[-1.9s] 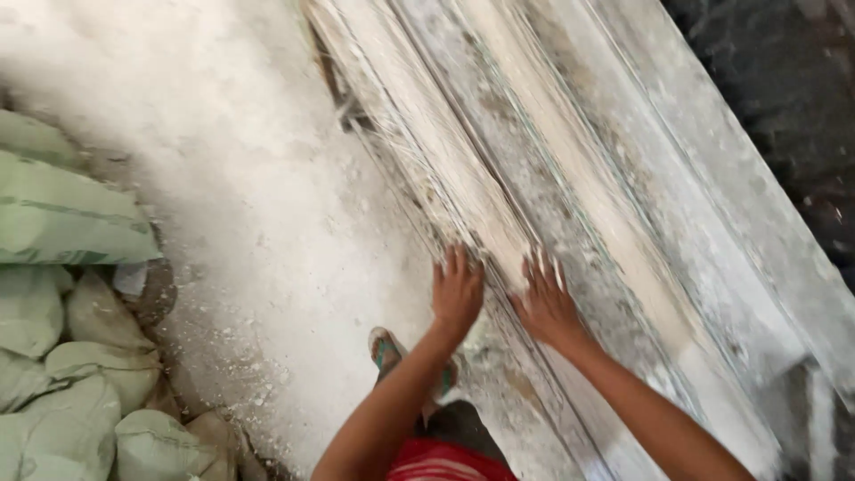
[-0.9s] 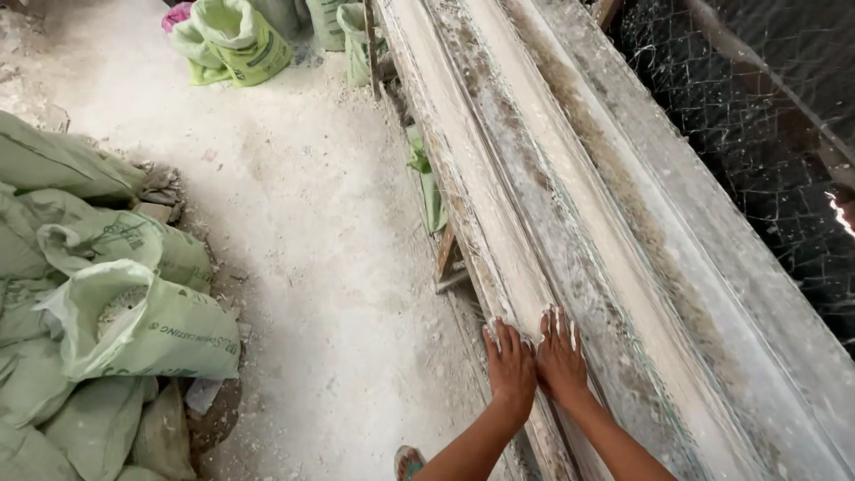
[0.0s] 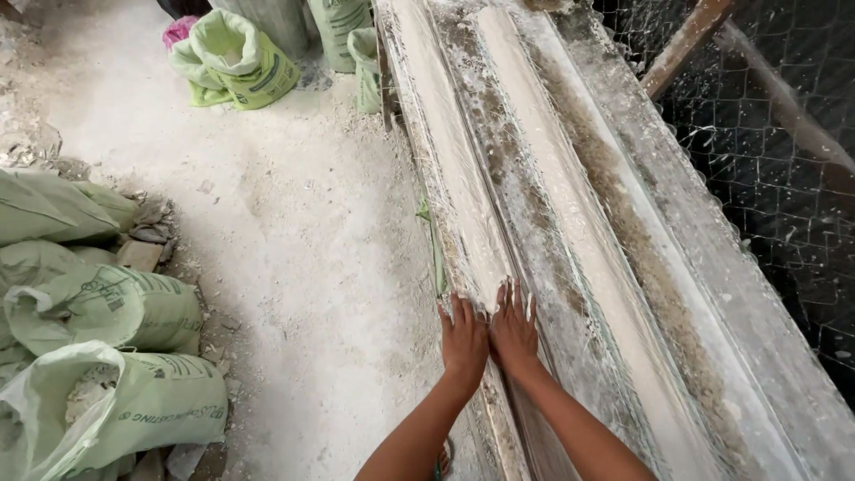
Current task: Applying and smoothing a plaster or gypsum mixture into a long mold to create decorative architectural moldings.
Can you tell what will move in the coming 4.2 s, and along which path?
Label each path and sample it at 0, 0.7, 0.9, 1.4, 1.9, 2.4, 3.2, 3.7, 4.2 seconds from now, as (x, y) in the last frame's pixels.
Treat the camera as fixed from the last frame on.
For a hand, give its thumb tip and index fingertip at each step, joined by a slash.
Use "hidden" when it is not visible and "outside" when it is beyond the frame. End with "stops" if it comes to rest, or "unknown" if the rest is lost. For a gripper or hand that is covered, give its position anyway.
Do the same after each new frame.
left hand: (481, 334)/(473, 311) (454, 202)/(462, 203) (430, 188)/(433, 174) (443, 261)/(445, 247) (439, 190)/(439, 184) (429, 87)/(426, 92) (434, 79)/(432, 78) (425, 14)/(421, 18) (371, 5)/(372, 1)
right hand: (491, 318)/(505, 285) (465, 238)/(486, 226) (463, 212)/(485, 195) (472, 304)/(494, 277) (452, 186)/(469, 164) (440, 98)/(457, 86) (443, 78)/(459, 61) (434, 22)/(449, 5) (414, 20)/(441, 27)

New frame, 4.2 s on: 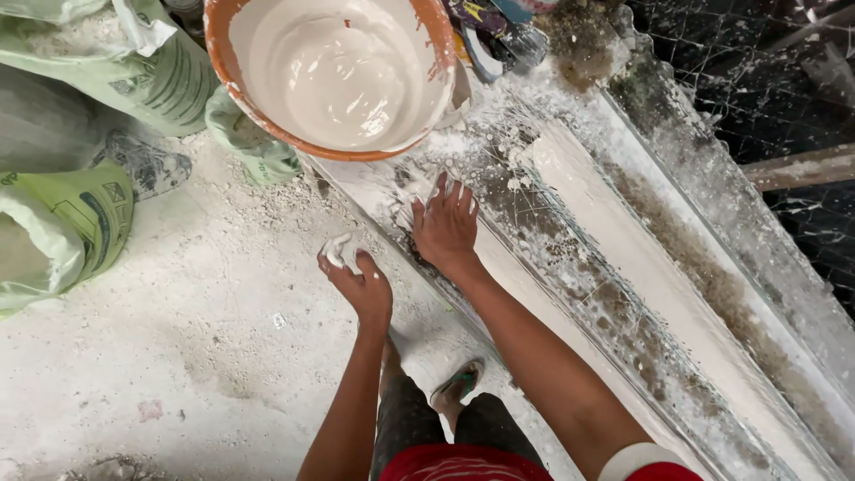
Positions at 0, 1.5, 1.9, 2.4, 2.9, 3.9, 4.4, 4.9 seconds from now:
left hand: (358, 254)/(348, 237) outside outside outside outside outside outside outside
right hand: (414, 202)/(448, 175) outside outside outside outside outside outside outside

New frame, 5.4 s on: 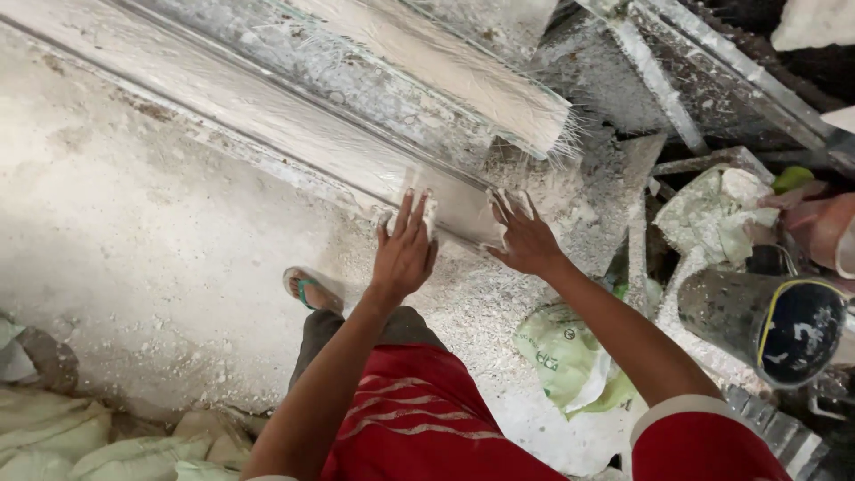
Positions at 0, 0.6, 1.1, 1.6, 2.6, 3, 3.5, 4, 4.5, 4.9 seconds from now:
left hand: (433, 239)/(420, 229) (267, 248)/(242, 227) (104, 205)/(87, 190) outside outside outside outside outside outside outside
right hand: (489, 253)/(523, 244) (336, 184)/(325, 148) (148, 81)/(127, 32) outside outside outside outside outside outside outside

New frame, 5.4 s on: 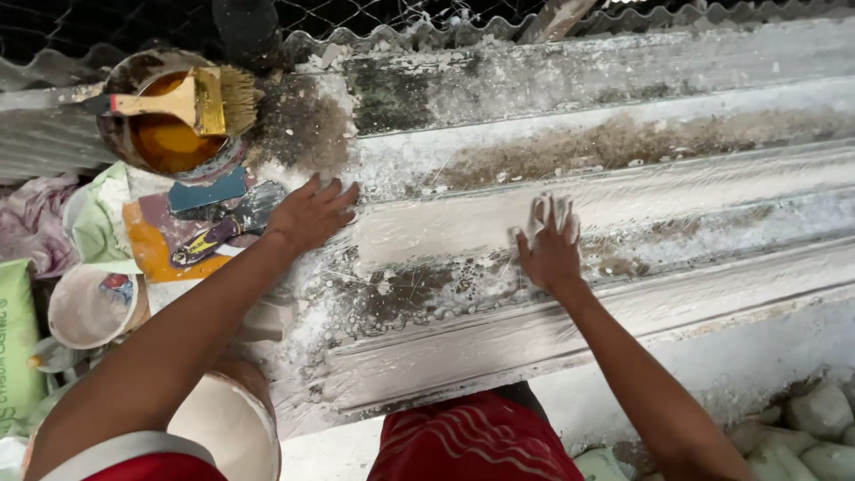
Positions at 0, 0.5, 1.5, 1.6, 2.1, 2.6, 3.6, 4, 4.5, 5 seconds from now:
left hand: (334, 216)/(348, 210) (473, 203)/(496, 191) (692, 153)/(704, 145) (706, 153)/(713, 147) (778, 132)/(794, 122) (827, 118)/(838, 109) outside outside outside outside
right hand: (515, 231)/(538, 215) (532, 241)/(554, 209) (741, 224)/(758, 199) (759, 221)/(779, 198) (812, 169)/(833, 146) outside outside outside outside outside

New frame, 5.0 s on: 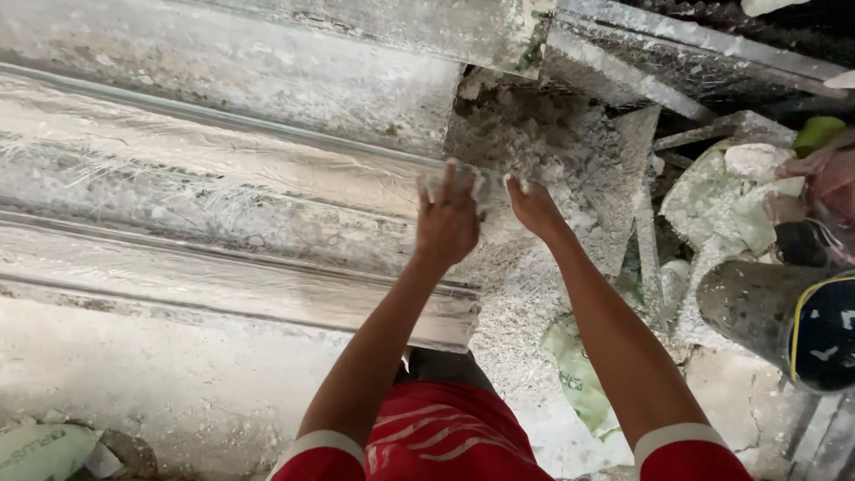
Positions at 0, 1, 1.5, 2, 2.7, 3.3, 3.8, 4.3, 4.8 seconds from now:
left hand: (484, 212)/(478, 184) (475, 215)/(471, 209) (470, 234)/(464, 221) (476, 223)/(463, 198) (466, 235)/(461, 232) (390, 228)/(387, 225) (258, 204)/(251, 197) (132, 166)/(136, 163) (3, 134)/(8, 129)
right hand: (508, 181)/(525, 177) (510, 222)/(519, 197) (481, 207)/(486, 178) (490, 199)/(525, 182) (511, 208)/(516, 195) (388, 204)/(368, 165) (244, 179)/(216, 144) (119, 150)/(94, 110) outside

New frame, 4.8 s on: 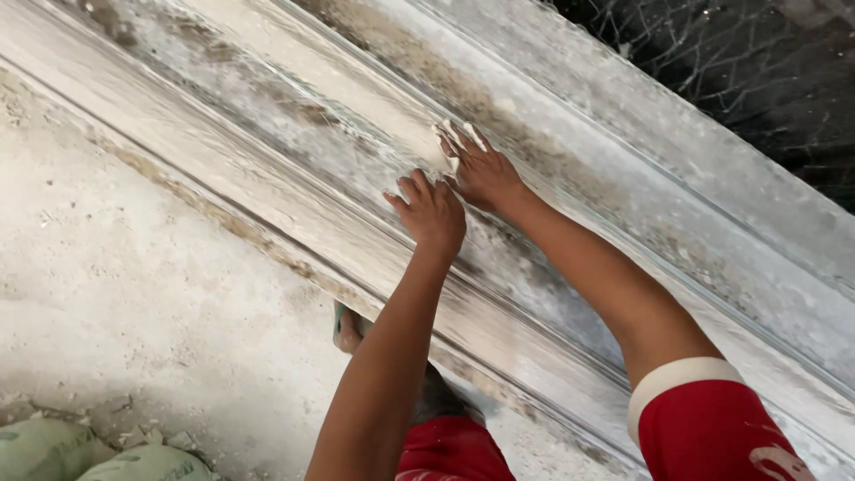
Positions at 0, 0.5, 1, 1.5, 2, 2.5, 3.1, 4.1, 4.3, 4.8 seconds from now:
left hand: (447, 198)/(437, 188) (297, 101)/(294, 97) (144, 12)/(143, 9) outside outside outside (338, 185)/(335, 154) (583, 410)/(569, 389) (675, 464)/(658, 444) outside
right hand: (446, 180)/(447, 140) (303, 84)/(295, 38) outside outside outside (173, 27)/outside (361, 190)/(390, 157) (688, 382)/(718, 357) (768, 432)/(797, 406) outside

